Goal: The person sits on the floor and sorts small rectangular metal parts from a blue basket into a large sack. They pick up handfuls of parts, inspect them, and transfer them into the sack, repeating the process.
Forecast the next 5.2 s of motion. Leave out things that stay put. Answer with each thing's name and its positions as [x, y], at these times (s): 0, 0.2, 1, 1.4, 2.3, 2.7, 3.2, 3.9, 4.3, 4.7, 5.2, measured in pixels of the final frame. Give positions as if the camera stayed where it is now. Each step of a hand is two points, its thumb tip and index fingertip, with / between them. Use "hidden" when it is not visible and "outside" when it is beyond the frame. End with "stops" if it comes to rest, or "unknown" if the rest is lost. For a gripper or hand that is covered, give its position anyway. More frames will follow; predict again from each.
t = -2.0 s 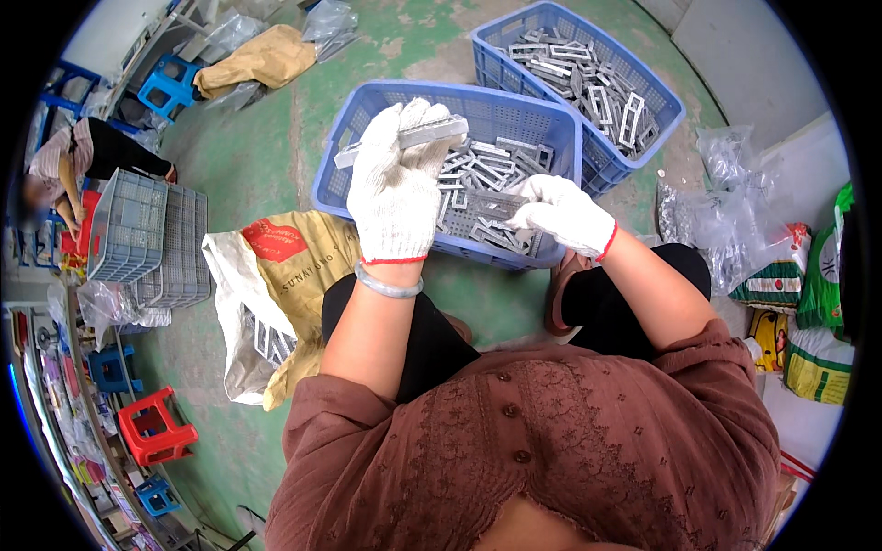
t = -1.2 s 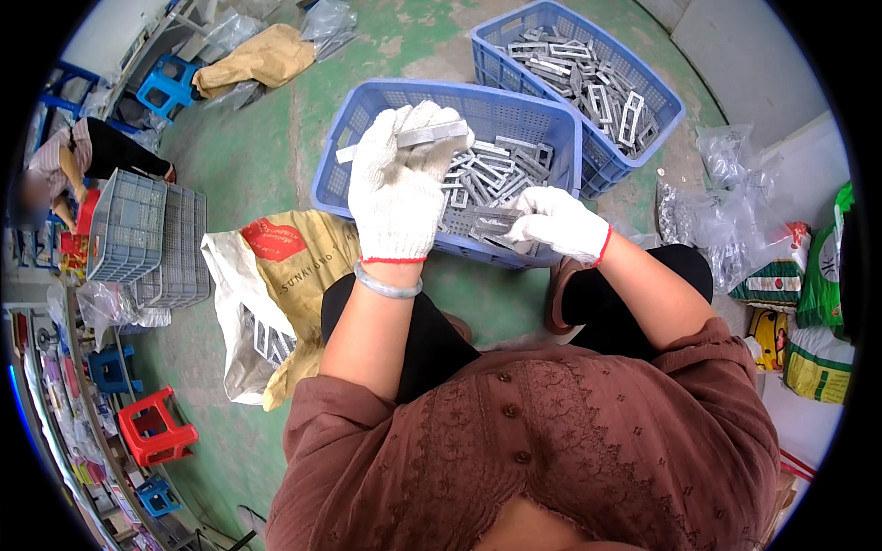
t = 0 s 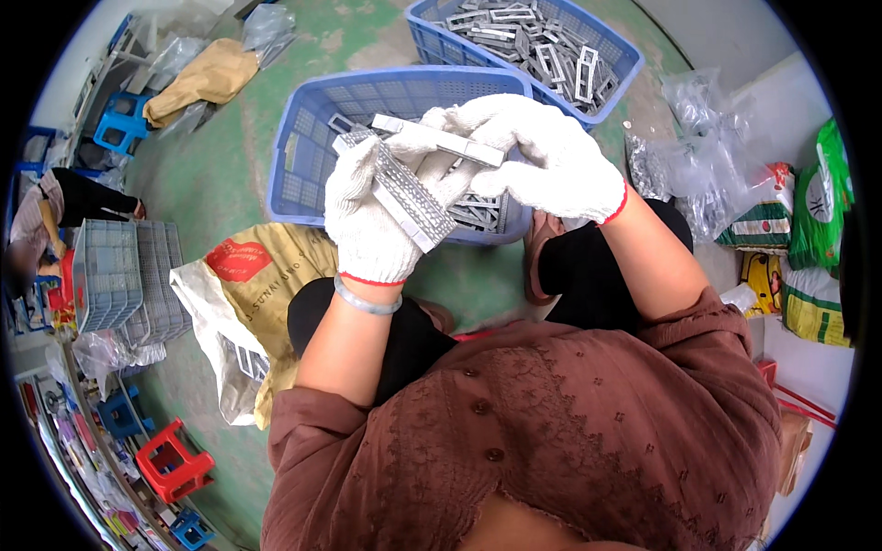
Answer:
grey rectangular metal frame: [400, 193] [396, 194] [382, 194] [369, 187] [363, 178] [363, 178] [366, 178] [373, 181] stops
grey rectangular metal frame: [438, 139] [437, 139] [425, 137] [404, 122] [383, 123] [382, 132] [397, 124] [398, 141] stops
left hand: [362, 144]/[444, 115] [356, 151]/[436, 113] [344, 150]/[414, 104] [336, 151]/[395, 93] [314, 151]/[370, 103] [314, 153]/[360, 121] [322, 147]/[366, 121] [400, 132]/[403, 115] [397, 137]/[404, 118] [401, 134]/[408, 123] [401, 134]/[399, 125]
right hand: [482, 184]/[480, 155] [484, 188]/[480, 158] [480, 179]/[465, 143] [479, 148]/[454, 109] [438, 160]/[420, 114] [437, 172]/[416, 131] [441, 169]/[430, 130] [436, 192]/[432, 171] [421, 197]/[421, 141] [425, 198]/[428, 164] [423, 201]/[420, 154]

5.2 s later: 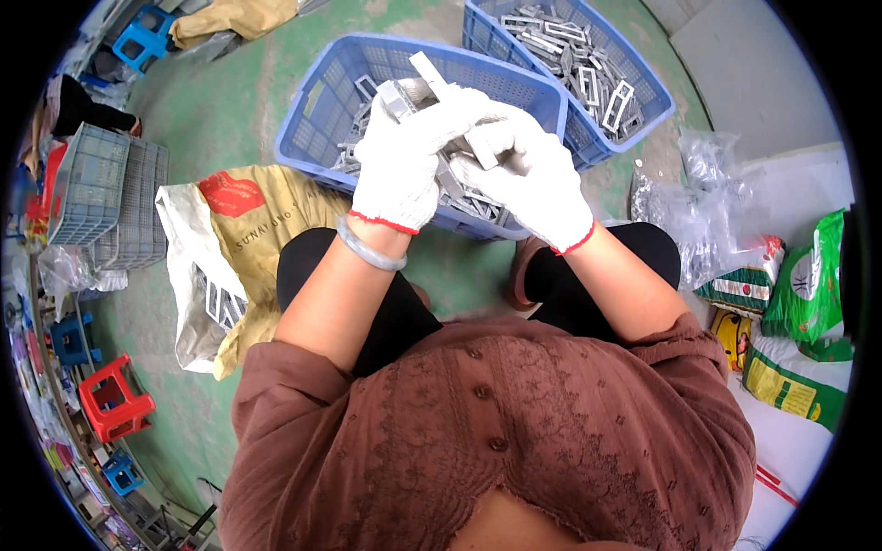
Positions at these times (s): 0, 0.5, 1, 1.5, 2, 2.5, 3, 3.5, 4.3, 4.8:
grey rectangular metal frame: [420, 138] [386, 117] [164, 283] hidden hidden hidden hidden hidden hidden hidden
grey rectangular metal frame: [455, 109] [422, 97] [174, 293] [153, 238] [455, 105] [549, 74] [706, 178] [652, 286] hidden hidden
left hand: [466, 100]/[461, 92] [439, 86]/[426, 77] [191, 285]/[169, 271] [129, 191]/[149, 174] [468, 4]/[483, 51] outside/[560, 41] [675, 113]/[641, 96] [503, 110]/[490, 127] [435, 137]/[437, 147] [381, 92]/[394, 103]
right hand: [461, 172]/[468, 127] [460, 173]/[462, 115] [470, 170]/[466, 127] [438, 195]/[429, 148] [516, 176]/[504, 132] [580, 145]/[564, 122] [721, 202]/[715, 192] [663, 290]/[659, 293] [620, 268]/[619, 266] [659, 176]/[662, 162]

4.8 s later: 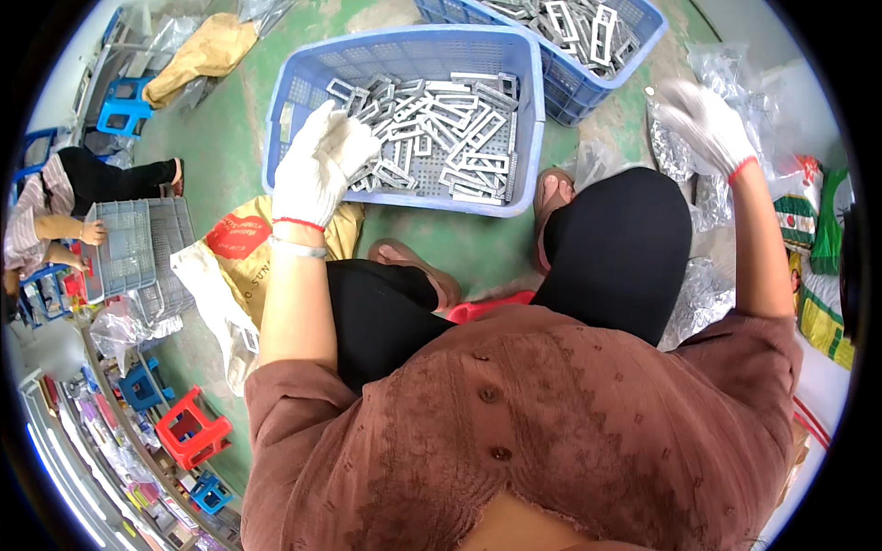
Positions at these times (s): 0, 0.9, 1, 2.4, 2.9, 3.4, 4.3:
grey rectangular metal frame: hidden hidden hidden hidden hidden [392, 79] [399, 59]
grey rectangular metal frame: hidden hidden hidden hidden hidden [405, 75] [444, 56]
grey rectangular metal frame: hidden hidden hidden hidden hidden [395, 51] [487, 24]
left hand: [318, 114]/[340, 115] [257, 128]/[292, 118] [259, 125]/[294, 116] [273, 125]/[310, 116] [278, 122]/[314, 119] [288, 116]/[308, 103] [442, 127]/[406, 47]
right hand: [665, 110]/[666, 91] [439, 150]/[449, 102] [439, 151]/[450, 104] [459, 140]/[457, 105] [461, 138]/[466, 127] [386, 68]/[378, 75] [449, 28]/[416, 23]

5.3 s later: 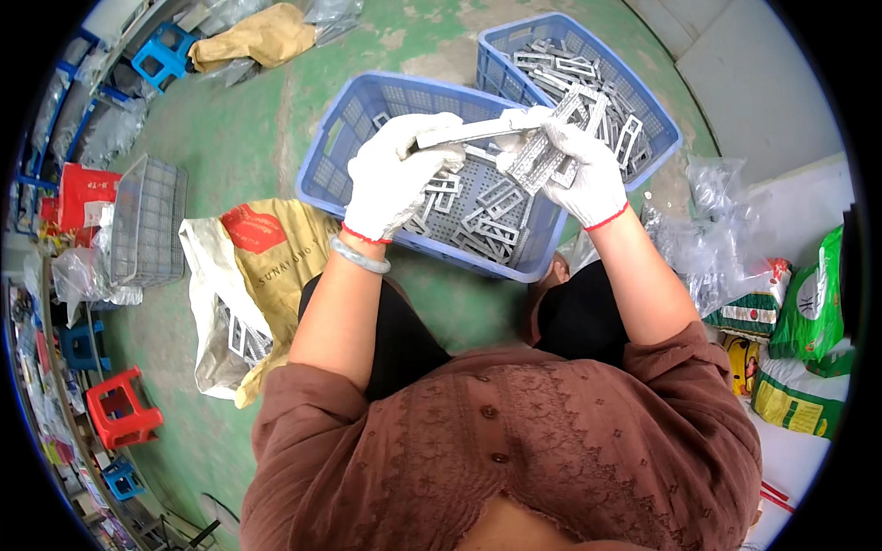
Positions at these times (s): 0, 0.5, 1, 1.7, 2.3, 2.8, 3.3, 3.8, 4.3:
grey rectangular metal frame: [478, 131] [477, 130] [473, 134] [473, 142] [505, 137] [602, 141] [699, 221] [680, 239] [668, 238]
grey rectangular metal frame: [546, 149] [542, 153] [541, 156] [545, 160] [563, 164] [654, 186] [718, 266] [697, 274] [689, 270]
grey rectangular metal frame: [576, 132] [571, 136] [571, 139] [574, 141] [596, 146] [687, 166] [738, 263] [715, 274] [706, 272]
left hand: [445, 151]/[448, 122] [447, 151]/[449, 126] [443, 149]/[448, 124] [439, 155]/[447, 124] [475, 160]/[474, 137] [574, 148]/[580, 123] [685, 215]/[690, 203] [667, 238]/[672, 223] [655, 238]/[659, 224]
right hand: [554, 127]/[520, 114] [547, 136]/[517, 120] [545, 134]/[515, 126] [549, 133]/[519, 136] [571, 143]/[540, 131] [671, 165]/[643, 140] [730, 263]/[719, 228] [702, 269]/[694, 246] [690, 267]/[683, 245]

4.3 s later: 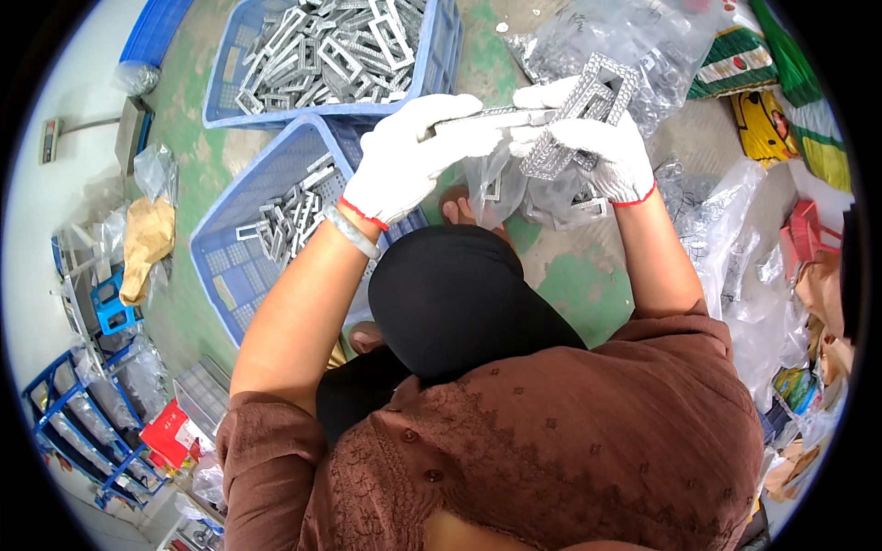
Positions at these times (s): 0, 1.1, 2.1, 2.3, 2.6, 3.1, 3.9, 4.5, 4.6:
grey rectangular metal frame: [493, 120] [491, 167] hidden hidden hidden hidden hidden hidden hidden
grey rectangular metal frame: [568, 129] [507, 162] [242, 259] [218, 316] [218, 332] [227, 317] [235, 323] [237, 327] [236, 333]
grey rectangular metal frame: [599, 106] [507, 150] [254, 229] [207, 296] [196, 292] [211, 276] [230, 273] [227, 277] [226, 286]
left hand: [470, 145]/[472, 108] [398, 180]/[397, 165] [254, 298]/[272, 241] [229, 341]/[232, 295] [223, 354]/[230, 328] [224, 323]/[229, 306] [212, 329]/[226, 330] [227, 342]/[212, 308] [234, 347]/[208, 314]
right hand: [561, 129]/[533, 97] [485, 175]/[485, 147] [215, 197]/[192, 221] [165, 273]/[169, 290] [175, 287]/[179, 300] [191, 270]/[197, 288] [216, 279]/[219, 284] [230, 305]/[213, 279] [235, 313]/[210, 287]

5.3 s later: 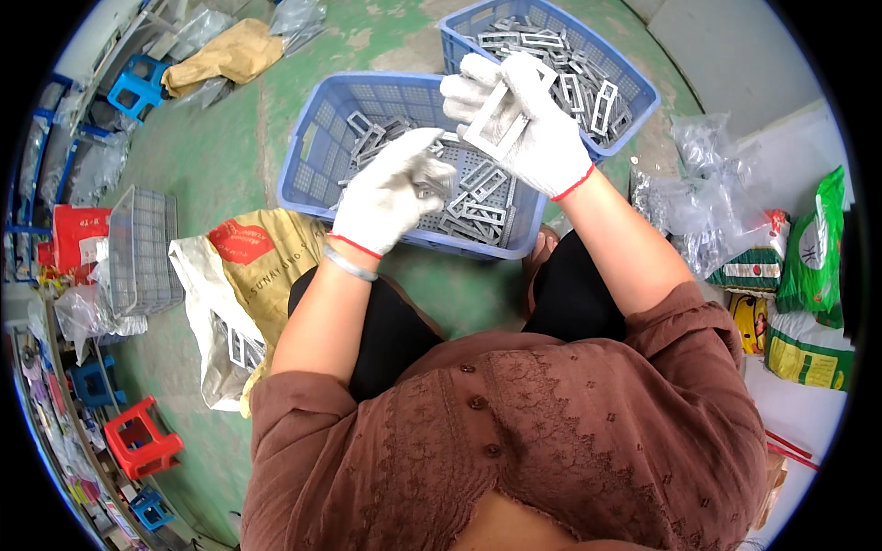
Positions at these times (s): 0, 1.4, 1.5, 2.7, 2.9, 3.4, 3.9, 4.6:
grey rectangular metal frame: [510, 107] [446, 129] [444, 129] [446, 132] [437, 134] [416, 169] [417, 181] [423, 182]
left hand: [409, 148]/[435, 135] [419, 161]/[413, 133] [418, 160]/[411, 133] [427, 157]/[414, 129] [410, 149]/[403, 121] [397, 141]/[396, 111] [405, 144]/[406, 110] [404, 147]/[409, 113]
right hand: [519, 65]/[465, 71] [501, 83]/[458, 94] [499, 85]/[457, 96] [491, 91]/[456, 117] [486, 101]/[457, 129] [434, 228]/[439, 218] [418, 256]/[449, 239] [429, 256]/[441, 229]

